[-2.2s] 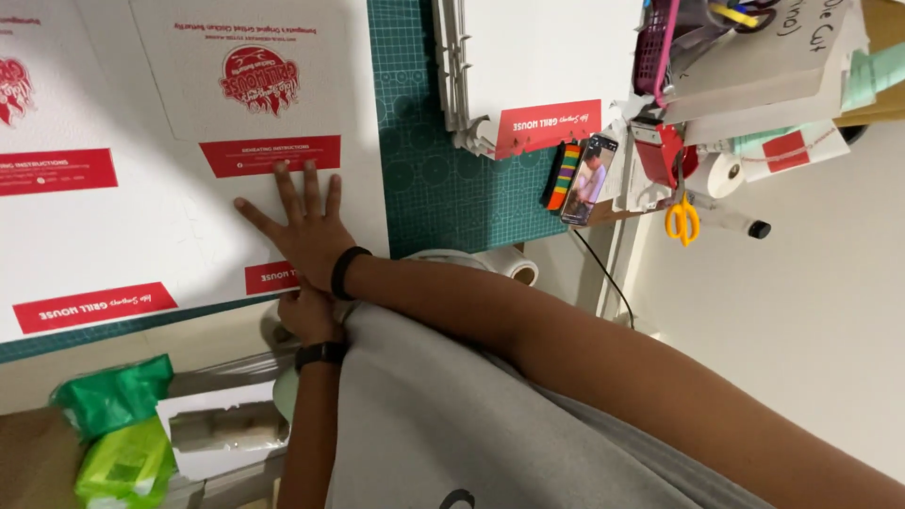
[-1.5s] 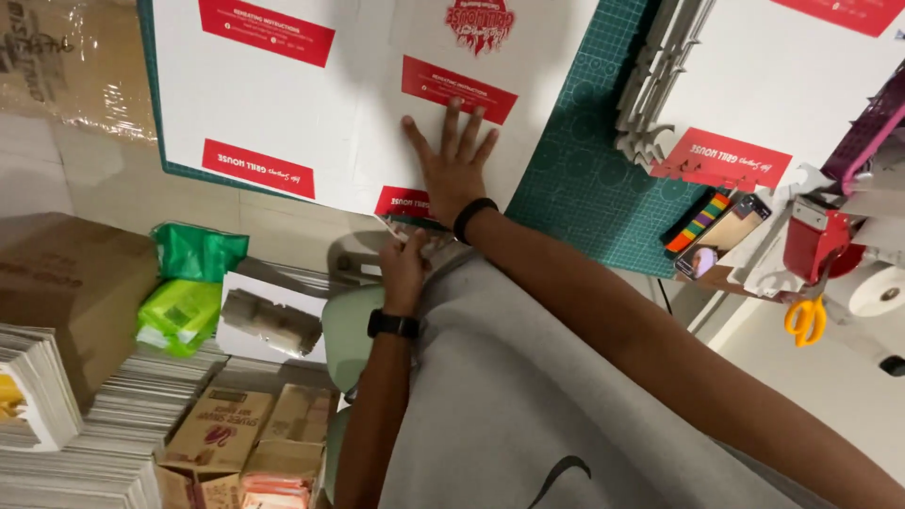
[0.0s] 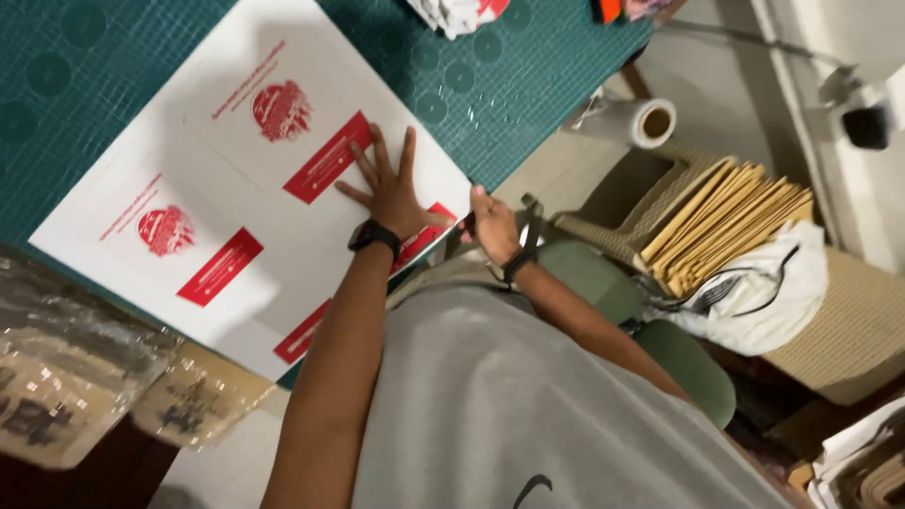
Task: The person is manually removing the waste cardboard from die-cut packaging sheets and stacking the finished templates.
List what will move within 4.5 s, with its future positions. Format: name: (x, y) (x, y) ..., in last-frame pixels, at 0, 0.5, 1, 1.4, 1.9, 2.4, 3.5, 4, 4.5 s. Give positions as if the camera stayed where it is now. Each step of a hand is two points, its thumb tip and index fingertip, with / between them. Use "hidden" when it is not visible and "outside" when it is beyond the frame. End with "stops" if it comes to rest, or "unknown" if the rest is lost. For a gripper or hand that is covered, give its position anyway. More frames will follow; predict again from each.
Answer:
white die-cut cardboard sheets with red print: (269, 205) (275, 207) (275, 202) (272, 210) (269, 207) (266, 202) (259, 205) (247, 217) (262, 218)
left hand: (450, 227)/(408, 129) (452, 221)/(408, 126) (454, 213)/(410, 123) (456, 211)/(408, 122) (457, 203)/(404, 124) (443, 200)/(397, 119) (449, 161)/(428, 160) (436, 172)/(412, 170) (320, 62)/(211, 79)
right hand: (480, 184)/(463, 217) (482, 188)/(467, 220) (478, 187)/(464, 222) (473, 177)/(467, 218) (455, 184)/(464, 217) (455, 191)/(472, 226) (447, 207)/(471, 231) (319, 49)/(329, 39) (329, 52)/(334, 36)

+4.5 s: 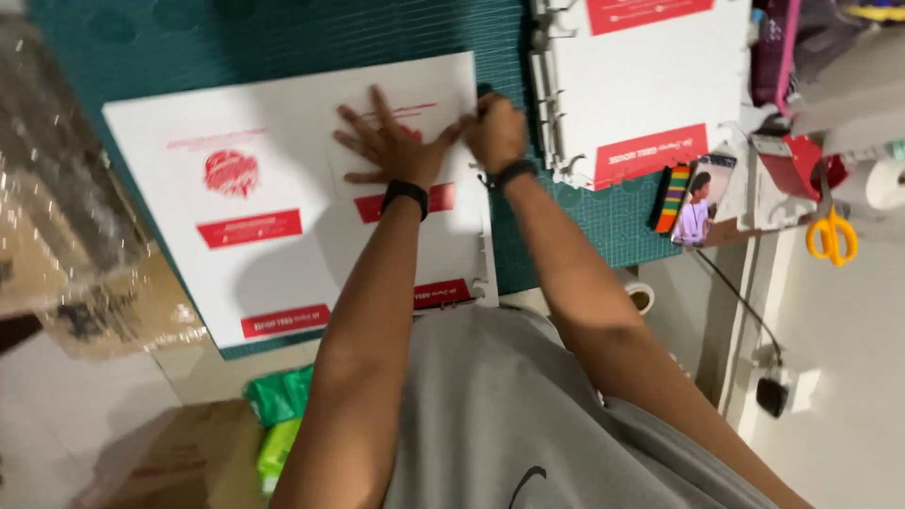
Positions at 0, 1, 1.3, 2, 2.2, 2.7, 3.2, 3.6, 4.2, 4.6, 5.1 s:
white die-cut cardboard sheets with red print: (322, 205) (328, 199) (327, 192) (329, 187) (304, 195) (294, 205) (318, 193) (276, 173) (286, 201) (288, 199) (327, 204)
left hand: (455, 127)/(367, 86) (436, 150)/(367, 89) (463, 185)/(398, 97) (464, 180)/(401, 97) (380, 112)/(344, 71) (378, 71)/(364, 78) (340, 104)/(322, 82) (311, 193)/(297, 191) (249, 235)/(236, 229) (301, 163)/(246, 97) (376, 324)/(377, 319)
right hand: (460, 117)/(470, 108) (447, 138)/(448, 138) (468, 118)/(456, 141) (471, 106)/(464, 111) (432, 116)/(433, 115) (351, 192)/(350, 172) (448, 169)/(472, 149) (343, 211)/(362, 226) (422, 257)/(434, 259) (333, 198)/(355, 227) (357, 220)/(365, 238)

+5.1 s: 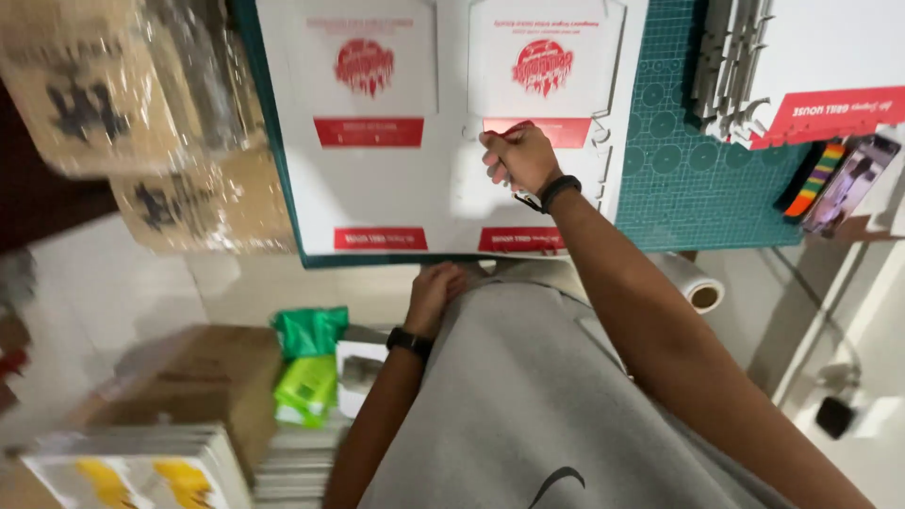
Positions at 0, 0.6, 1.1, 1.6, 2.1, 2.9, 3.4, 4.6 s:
left hand: (460, 266)/(458, 263) (484, 267)/(468, 253) (492, 235)/(483, 239) (488, 244)/(477, 246) (490, 258)/(486, 255) (418, 233)/(428, 239) (439, 240)/(440, 248) (443, 260)/(435, 264)
right hand: (486, 145)/(488, 167) (543, 261)/(539, 244) (545, 275)/(544, 257) (478, 251)/(508, 253) (470, 252)/(502, 240) (460, 228)/(497, 247) (478, 227)/(496, 238) (489, 237)/(502, 243)

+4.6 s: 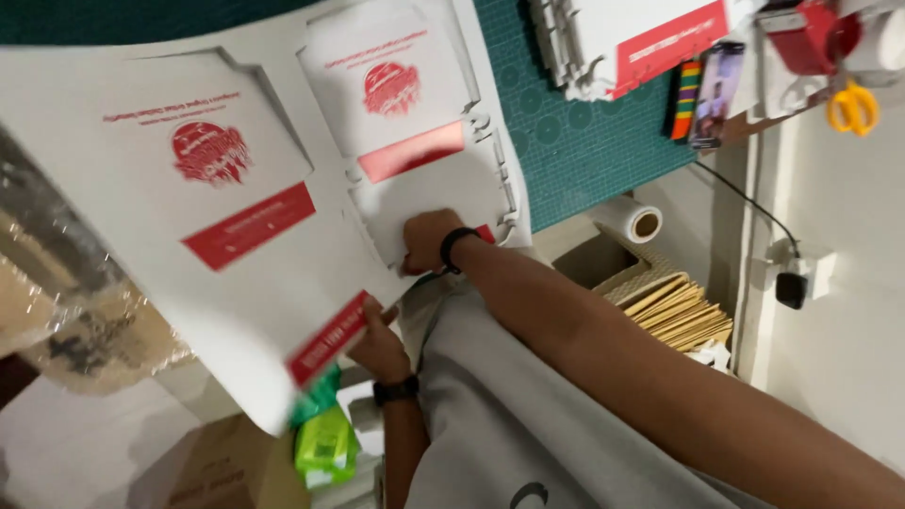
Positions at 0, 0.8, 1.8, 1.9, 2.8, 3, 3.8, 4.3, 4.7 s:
white die-cut cardboard sheets with red print: (322, 184) (326, 179) (344, 179) (345, 177) (350, 183) (355, 184) (408, 192) (400, 194) (394, 202)
left hand: (374, 299)/(368, 305) (351, 288)/(366, 302) (506, 263)/(503, 228) (502, 259)/(501, 228) (508, 270)/(503, 262) (518, 270)/(512, 258) (494, 300)/(471, 277) (443, 330)/(425, 306) (428, 331)/(408, 307)
right hand: (409, 261)/(424, 262) (413, 260)/(421, 256) (532, 222)/(529, 222) (533, 221)/(529, 222) (524, 230)/(521, 229) (524, 228)/(519, 218) (510, 249)/(520, 233) (473, 237)/(483, 235) (490, 229)/(497, 231)

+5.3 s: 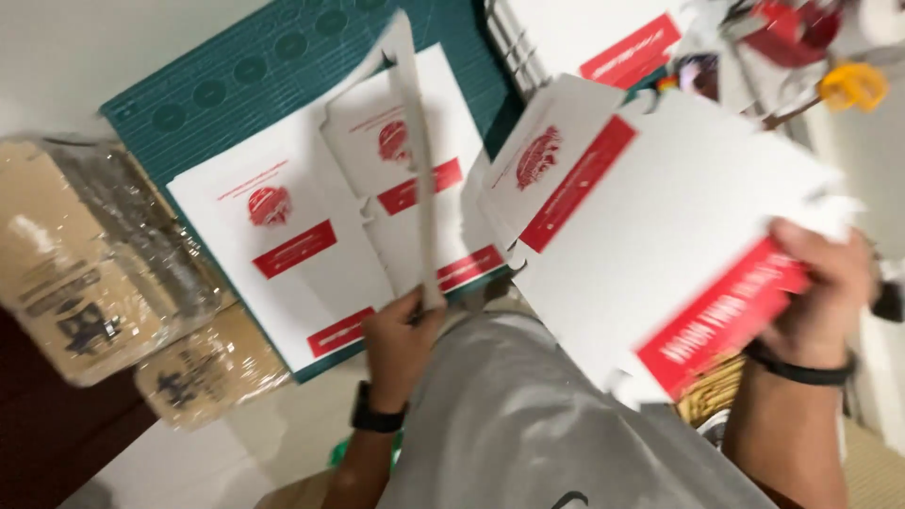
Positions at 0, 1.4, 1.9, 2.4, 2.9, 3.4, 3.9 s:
white die-cut cardboard sheets with red print: (346, 212) (363, 215) (363, 224) (373, 232) (382, 228) (376, 231) (393, 216)
white and red cut-out box templates: (643, 233) (573, 27) stops
left hand: (439, 300)/(433, 304) (511, 273)/(504, 259) (389, 331)/(402, 325) (402, 332)/(411, 331) (395, 337)/(403, 339) (392, 341)/(402, 345) (455, 349)/(437, 348)
right hand: (771, 232)/(779, 195) (512, 246)/(515, 251) (510, 261)/(520, 270) (545, 232)/(556, 236) (499, 242)/(487, 221) (413, 329)/(342, 305) (410, 347)/(346, 303)

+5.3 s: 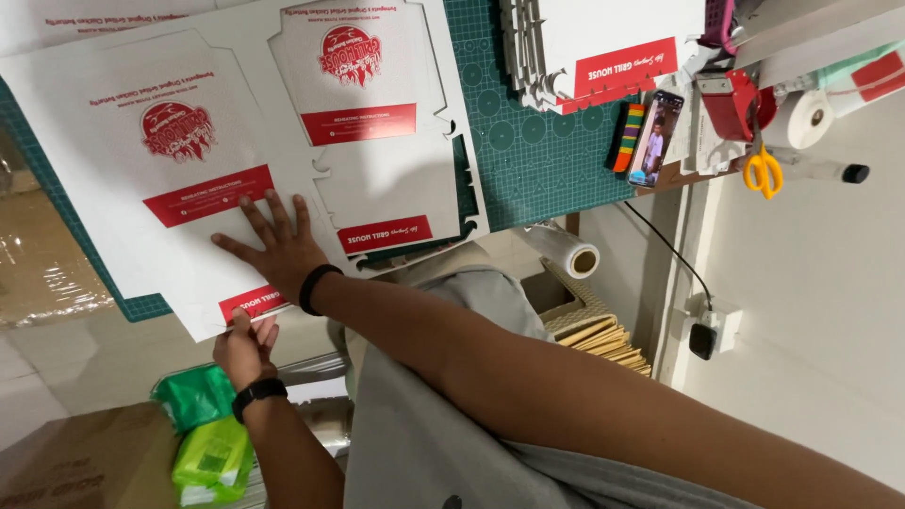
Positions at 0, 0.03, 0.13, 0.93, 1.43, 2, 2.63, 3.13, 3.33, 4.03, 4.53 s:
white die-cut cardboard sheets with red print: (286, 148) (285, 148) (286, 148) (278, 152) (255, 143) (262, 152) (262, 151) (264, 164) (258, 157) (258, 157) (242, 148)
left hand: (233, 311)/(238, 319) (232, 312)/(237, 320) (232, 318)/(238, 326) (119, 209)/(79, 196) (37, 147)/(45, 148) (91, 135)/(87, 148) (57, 106)/(32, 130) (32, 144)/(72, 147) (14, 161)/(86, 158) (33, 154)/(75, 197) (47, 204)/(87, 219)
right hand: (274, 272)/(216, 238) (273, 272)/(216, 238) (272, 272)/(217, 237) (273, 163)/(273, 120) (274, 140)/(279, 111) (98, 155)/(123, 164) (54, 112)/(87, 162) (75, 136)/(95, 176) (110, 196)/(131, 223) (115, 209)/(141, 223) (117, 211)/(142, 226)

